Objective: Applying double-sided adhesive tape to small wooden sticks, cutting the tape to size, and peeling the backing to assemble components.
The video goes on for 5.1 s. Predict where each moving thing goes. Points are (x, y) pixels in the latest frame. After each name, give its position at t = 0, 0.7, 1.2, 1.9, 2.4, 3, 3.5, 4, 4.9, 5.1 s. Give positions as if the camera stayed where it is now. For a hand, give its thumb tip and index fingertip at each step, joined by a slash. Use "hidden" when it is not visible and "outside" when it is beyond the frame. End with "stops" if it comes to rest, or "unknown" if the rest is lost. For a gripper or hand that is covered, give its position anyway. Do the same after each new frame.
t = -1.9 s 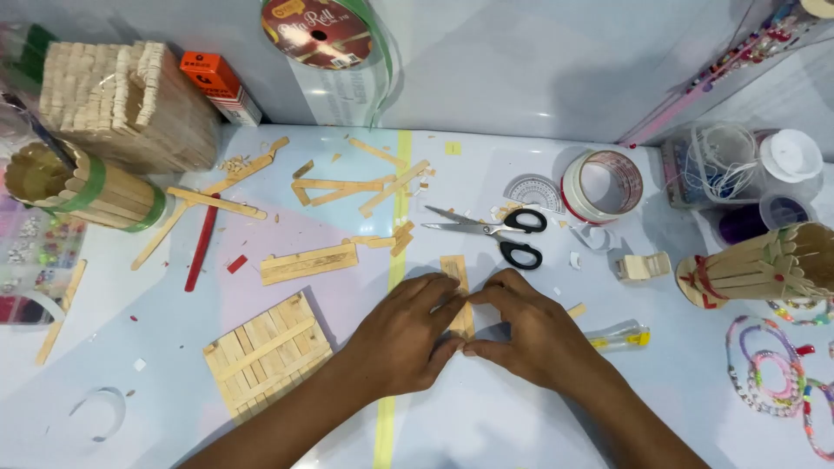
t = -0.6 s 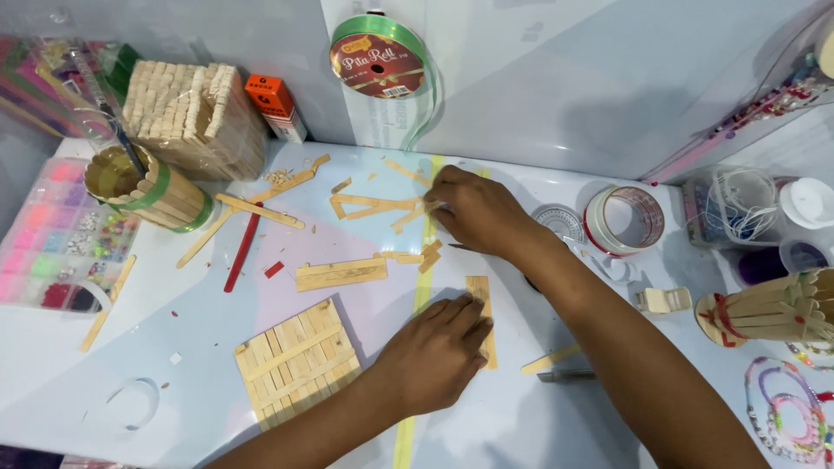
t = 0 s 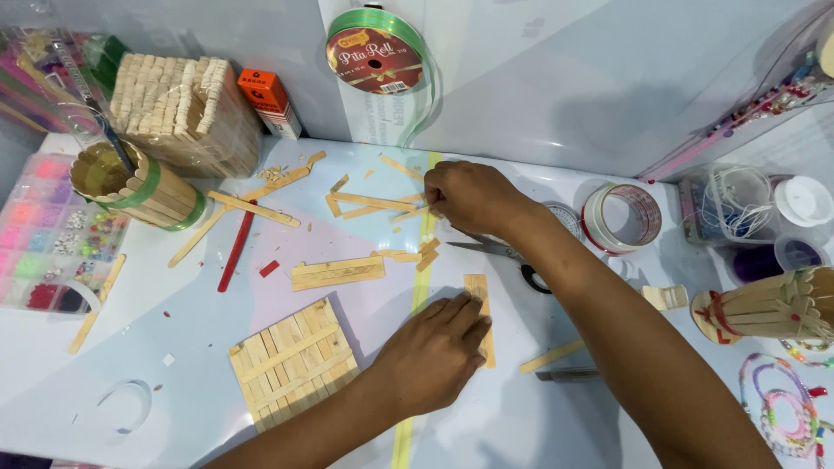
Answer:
small wooden stick piece: (408, 257) (444, 261) (469, 265) (472, 274) (473, 273) (473, 272) (476, 262) (493, 252) (469, 280) (442, 261)
left hand: (479, 354)/(485, 321) (478, 352)/(481, 328) (480, 353)/(484, 324) (481, 351)/(486, 320) (482, 351)/(487, 320) (482, 351)/(486, 323) (482, 352)/(487, 323) (489, 362)/(492, 323) (454, 276)/(449, 288) (430, 260)/(430, 263)
right hand: (447, 203)/(442, 211) (417, 258)/(421, 261) (487, 263)/(486, 270) (489, 272)/(491, 282) (488, 271)/(490, 280) (488, 272)/(490, 281) (493, 264)/(489, 269) (506, 255)/(502, 259) (487, 271)/(488, 270) (486, 249)/(482, 243)

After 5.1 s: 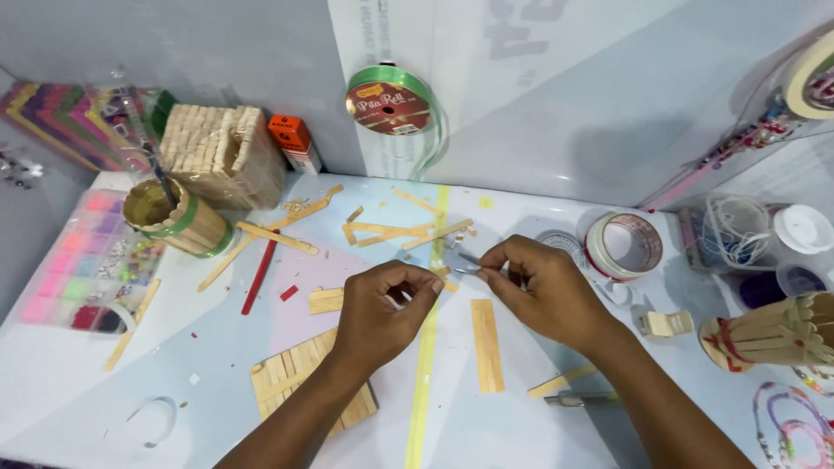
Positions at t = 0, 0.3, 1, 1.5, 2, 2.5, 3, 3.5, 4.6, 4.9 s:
small wooden stick piece: (448, 285) (437, 279) (440, 283) (477, 354) hidden hidden hidden (481, 343) (498, 343) (494, 342)
thin white double-sided tape roll: (628, 244) (616, 240) (598, 237) (472, 305) (489, 319) (486, 321) (492, 323) (528, 295) (534, 290) (524, 294)
left hand: (438, 284)/(437, 287) (426, 282)/(427, 284) (430, 282)/(431, 283) (472, 351)/(472, 345) (486, 364)/(488, 356) (489, 370)/(488, 362) (485, 363)/(488, 356) (473, 332)/(468, 333) (488, 341)/(491, 339) (481, 337)/(485, 333)
right hand: (490, 275)/(486, 269) (596, 249)/(611, 235) (610, 261)/(602, 262) (490, 341)/(482, 327) (493, 354)/(487, 339) (502, 360)/(488, 351) (497, 366)/(490, 338) (506, 335)/(508, 322) (501, 322)/(505, 309) (508, 331)/(501, 298)

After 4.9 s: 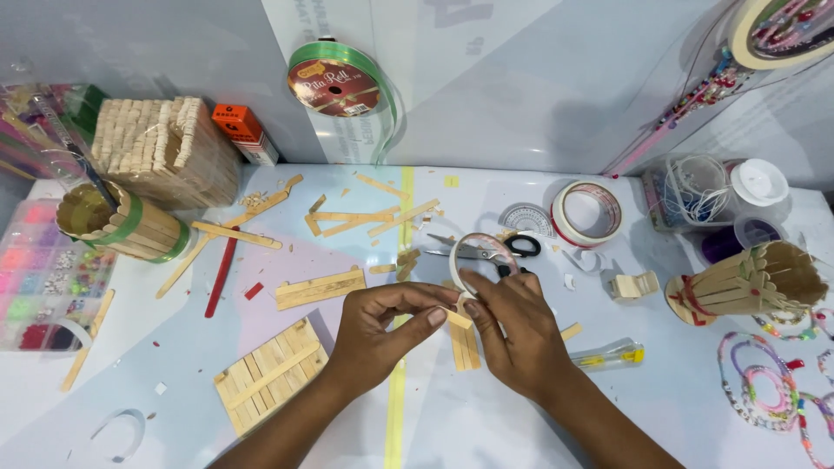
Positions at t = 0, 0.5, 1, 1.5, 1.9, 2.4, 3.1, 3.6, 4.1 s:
small wooden stick piece: (457, 319) (458, 322) (445, 294) (448, 299) (450, 299) (463, 311) (464, 322) (466, 316) (459, 303)
thin white double-sided tape roll: (483, 268) (483, 281) (510, 307) (494, 310) (496, 311) (506, 295) (491, 308) (512, 305) (502, 314)
left hand: (444, 315)/(448, 311) (445, 317)/(450, 312) (431, 295)/(439, 291) (441, 301)/(449, 297) (442, 302)/(451, 300) (444, 308)/(454, 307) (449, 314)/(457, 315) (450, 312)/(457, 308) (446, 303)/(456, 301)
right hand: (472, 307)/(463, 274) (471, 308)/(466, 293) (485, 306)/(480, 296) (464, 307)/(457, 296) (465, 307)/(457, 292) (484, 293)/(474, 285) (482, 324)/(457, 273) (485, 301)/(482, 315) (474, 307)/(473, 324)

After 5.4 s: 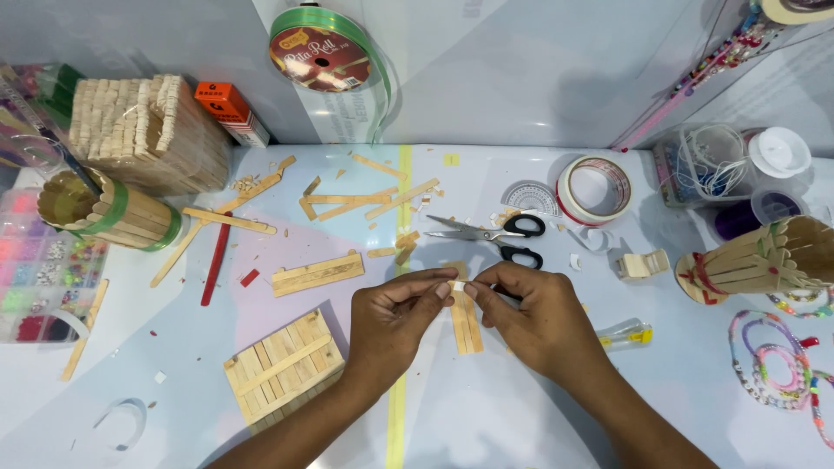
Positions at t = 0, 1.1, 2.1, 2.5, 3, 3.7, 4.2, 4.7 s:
left hand: (445, 290)/(455, 286) (448, 289)/(457, 295) (448, 292)/(445, 286) (440, 289)/(439, 287) (440, 290)/(435, 285) (442, 294)/(439, 288) stops
right hand: (472, 289)/(469, 303) (467, 284)/(474, 302) (468, 303)/(458, 309) (470, 306)/(454, 301) (469, 308)/(474, 283) (472, 305)/(465, 293) stops

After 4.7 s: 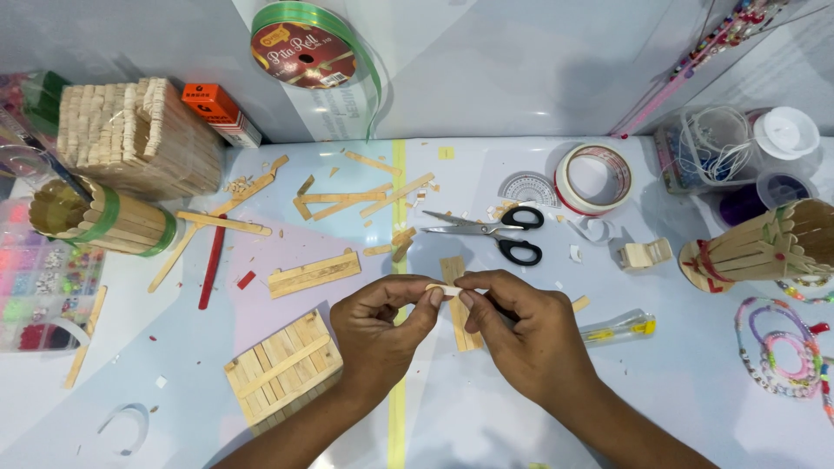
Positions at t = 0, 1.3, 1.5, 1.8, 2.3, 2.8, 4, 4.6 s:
small wooden stick piece: (440, 289) (435, 293) (435, 292) (442, 281) (445, 278) (453, 287) (440, 271) (433, 265)
thin white double-sided tape roll: hidden (488, 309) (489, 308) (497, 262) (468, 234) (463, 244) (438, 226) (432, 223)
left hand: (438, 291)/(435, 288) (448, 292)/(447, 296) (448, 294)/(446, 299) (424, 280)/(434, 292) (437, 286)/(448, 301) (446, 293)/(459, 302) (432, 281)/(444, 287) (427, 275)/(436, 281)
right hand: (466, 300)/(456, 291) (463, 304)/(447, 282) (460, 304)/(450, 300) (464, 284)/(460, 275) (459, 288)/(456, 244) (454, 288)/(457, 282) (516, 257)/(506, 221) (518, 266)/(515, 232)

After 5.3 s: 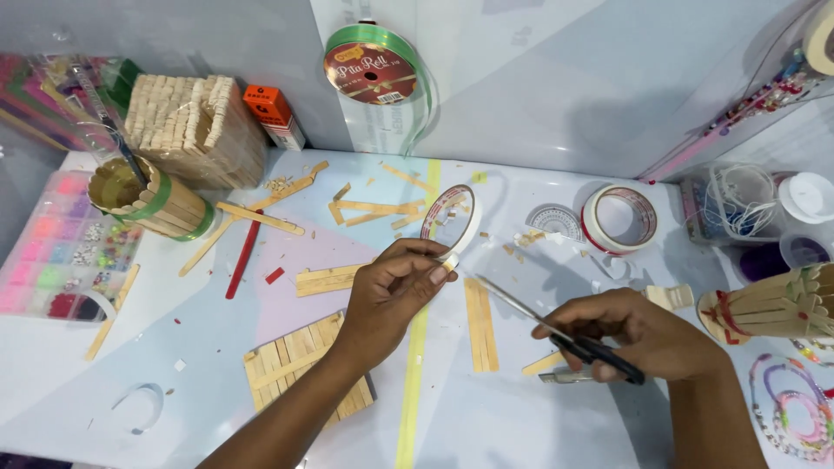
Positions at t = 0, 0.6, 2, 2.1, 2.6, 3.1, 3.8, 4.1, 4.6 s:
small wooden stick piece: (448, 262) (460, 277) (462, 281) (462, 281) (462, 281) (463, 280) (450, 273) (446, 273) (453, 288)
thin white double-sided tape roll: (451, 221) (464, 231) (464, 234) (464, 233) (463, 232) (462, 231) (460, 234) (471, 244) (488, 263)
black-handled scissors: (554, 331) (502, 310) (492, 307) (492, 307) (491, 306) (490, 307) (587, 279) (588, 293) (578, 298)
left hand: (443, 274)/(454, 273) (457, 282)/(462, 288) (458, 284)/(466, 290) (457, 283)/(466, 289) (458, 284)/(466, 287) (458, 286)/(465, 290) (445, 280)/(455, 284) (436, 282)/(447, 296) (445, 293)/(445, 311)
right hand: (592, 373)/(537, 335) (519, 348)/(486, 314) (511, 350)/(478, 311) (510, 351)/(479, 311) (511, 348)/(480, 307) (510, 349)/(480, 310) (594, 318)/(574, 272) (617, 327)/(595, 303) (554, 290)/(553, 252)

